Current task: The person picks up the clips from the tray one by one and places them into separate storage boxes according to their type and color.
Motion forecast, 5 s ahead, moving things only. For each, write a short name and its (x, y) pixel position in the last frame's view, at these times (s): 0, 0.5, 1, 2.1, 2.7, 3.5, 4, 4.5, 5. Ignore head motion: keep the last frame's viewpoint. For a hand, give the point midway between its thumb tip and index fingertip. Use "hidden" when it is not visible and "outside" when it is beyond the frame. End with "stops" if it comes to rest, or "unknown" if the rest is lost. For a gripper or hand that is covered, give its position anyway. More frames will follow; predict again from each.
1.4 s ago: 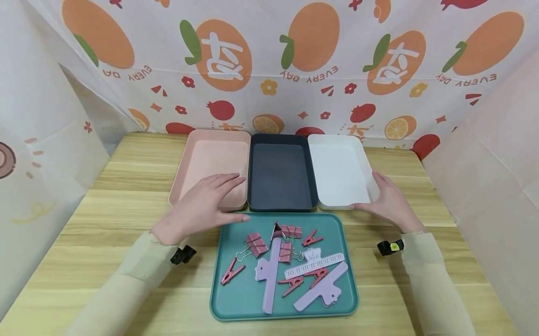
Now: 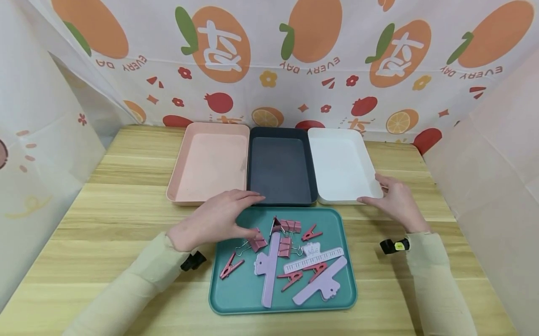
left hand: (247, 218) (251, 242) (247, 252) (241, 246) (241, 245) (240, 246) (245, 237) (248, 235) (242, 236)

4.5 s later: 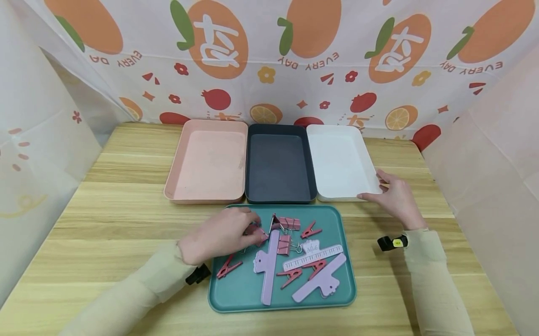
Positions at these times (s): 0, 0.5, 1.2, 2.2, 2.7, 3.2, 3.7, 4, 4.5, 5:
pink binder clip: (253, 231) (253, 232) (248, 228) (230, 193) (220, 179) (213, 171) (207, 162) (204, 157) (204, 147) (205, 146)
left hand: (247, 234) (241, 234) (236, 230) (216, 196) (207, 179) (199, 173) (193, 165) (191, 159) (191, 149) (192, 146)

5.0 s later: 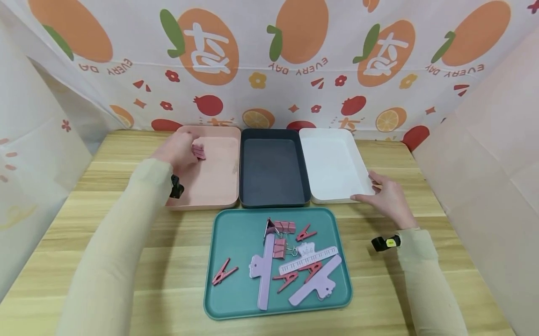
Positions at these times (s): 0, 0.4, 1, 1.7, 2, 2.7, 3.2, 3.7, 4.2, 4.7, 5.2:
left hand: (184, 151) (183, 147) (184, 147) (184, 148) (186, 152) (199, 168) (204, 178) (209, 188) (215, 197) (227, 209) (242, 217)

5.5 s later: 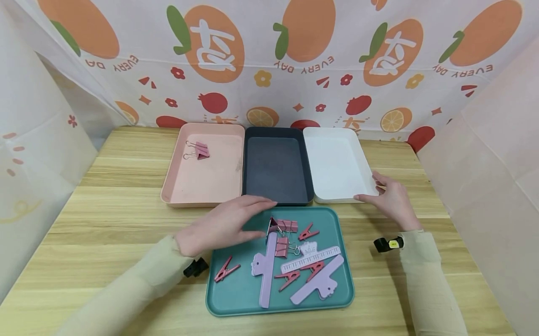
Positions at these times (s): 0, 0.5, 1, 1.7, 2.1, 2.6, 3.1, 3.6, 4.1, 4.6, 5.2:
pink binder clip: (272, 225) (272, 225) (268, 230) (264, 236) (262, 235) (262, 236) (262, 236) (259, 230) (251, 220) (241, 203) (225, 187)
left hand: (255, 222) (260, 236) (259, 243) (260, 248) (258, 247) (253, 245) (251, 244) (246, 237) (238, 225) (227, 208) (210, 190)

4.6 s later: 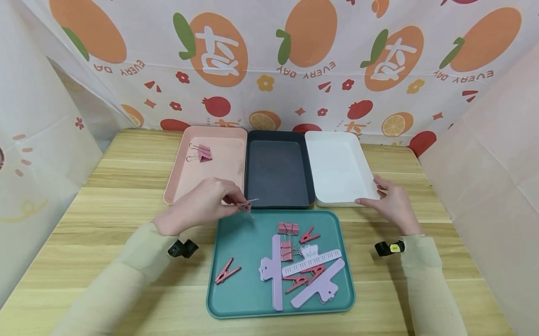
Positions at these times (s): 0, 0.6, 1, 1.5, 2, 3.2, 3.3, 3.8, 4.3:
pink binder clip: (243, 204) (227, 189) (217, 181) (208, 173) (205, 177) (192, 172) stops
left hand: (229, 209) (212, 192) (203, 185) (192, 178) (187, 178) (184, 168) (184, 168) (193, 168) (205, 173)

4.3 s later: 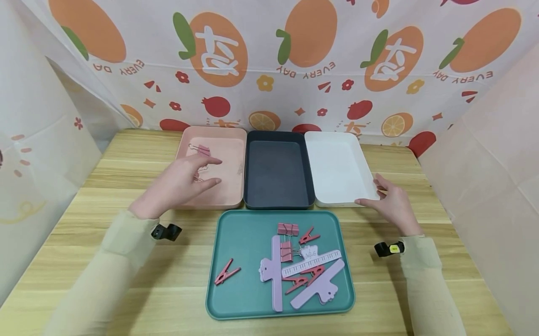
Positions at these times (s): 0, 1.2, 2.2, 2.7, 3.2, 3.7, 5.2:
pink binder clip: (288, 229) (288, 229) (289, 230) (286, 233) (275, 231) (268, 233) (265, 225)
left hand: (205, 173) (261, 209) (283, 237) (279, 239) (266, 235) (261, 237) (255, 227)

